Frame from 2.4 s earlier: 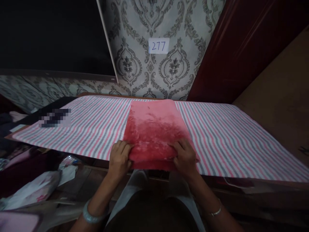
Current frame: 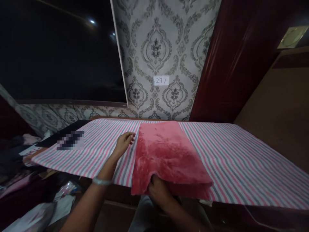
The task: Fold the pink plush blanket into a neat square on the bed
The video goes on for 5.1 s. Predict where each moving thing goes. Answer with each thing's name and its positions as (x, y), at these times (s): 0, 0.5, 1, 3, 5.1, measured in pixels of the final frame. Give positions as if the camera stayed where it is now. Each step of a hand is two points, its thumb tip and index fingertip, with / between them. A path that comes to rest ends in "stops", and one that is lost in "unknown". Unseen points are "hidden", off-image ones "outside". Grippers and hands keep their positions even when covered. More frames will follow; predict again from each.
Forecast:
left hand: (134, 135)/(135, 137) (144, 124)/(143, 125) unknown
right hand: (147, 181)/(142, 174) (148, 184)/(141, 185) (141, 192)/(137, 187) (200, 173)/(198, 175) (142, 179)/(140, 183)

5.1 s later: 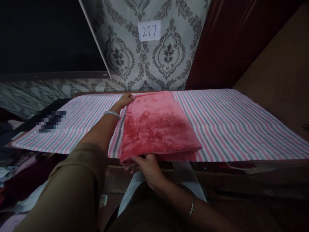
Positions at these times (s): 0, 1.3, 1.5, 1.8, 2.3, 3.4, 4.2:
left hand: (135, 98)/(133, 100) (137, 99)/(138, 97) (153, 134)/(157, 131) (168, 154)/(173, 152) (165, 147)/(169, 143) (179, 146)/(180, 144) (181, 146)/(183, 146)
right hand: (127, 153)/(127, 157) (134, 163)/(136, 155) (157, 160)/(156, 149) (181, 156)/(176, 147) (191, 149)/(184, 145) (197, 153)/(194, 156) (197, 150)/(193, 155)

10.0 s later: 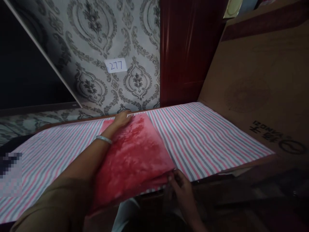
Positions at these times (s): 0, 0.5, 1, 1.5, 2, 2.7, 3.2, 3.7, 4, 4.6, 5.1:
pink plush blanket: (131, 155) (132, 155) (136, 155) (136, 155) (132, 152) (130, 151) (133, 157) (121, 87) (134, 137) (132, 139) (132, 139)
right hand: (168, 174)/(169, 180) (169, 159)/(168, 145) (143, 146)/(142, 139) (106, 131)/(108, 132) (106, 131)/(110, 132) (106, 138)/(108, 135) (121, 112)/(122, 109) (150, 67)/(152, 64) (166, 140)/(163, 136) (169, 146)/(167, 137) (170, 150)/(168, 142)

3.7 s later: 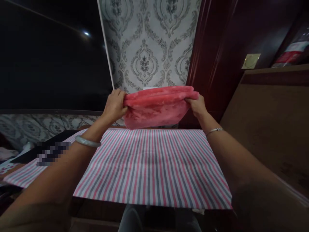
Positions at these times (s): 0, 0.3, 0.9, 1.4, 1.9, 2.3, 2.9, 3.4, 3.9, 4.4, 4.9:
pink plush blanket: (157, 108) (157, 148) (155, 150) (155, 150) (153, 150) (154, 151) (158, 152) (155, 151) (153, 151) stops
left hand: (125, 106)/(126, 98) (127, 160)/(133, 160) (127, 169)/(127, 158) (125, 167)/(126, 162) (145, 172)/(150, 158) (135, 167)/(141, 157) (123, 171)/(128, 161) (149, 152)/(149, 139) (159, 152)/(158, 143) (179, 139)/(183, 142) (172, 130)/(170, 132)
right hand: (183, 98)/(184, 96) (187, 158)/(185, 154) (191, 164)/(189, 156) (192, 168)/(190, 161) (191, 162)/(189, 154) (192, 164)/(189, 158) (193, 168)/(191, 164) (192, 170)/(189, 166) (188, 140)/(188, 139) (181, 136)/(179, 134) (181, 136)/(179, 132)

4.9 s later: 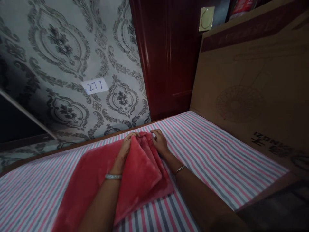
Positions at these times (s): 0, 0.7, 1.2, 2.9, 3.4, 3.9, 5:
left hand: (137, 136)/(135, 139) (142, 143)/(144, 143) (134, 136)/(134, 138) unknown
right hand: (153, 138)/(149, 133) (143, 143)/(146, 148) (144, 144)/(147, 147) (139, 140)/(136, 141) (137, 143)/(134, 140) (135, 149)/(132, 144) unknown

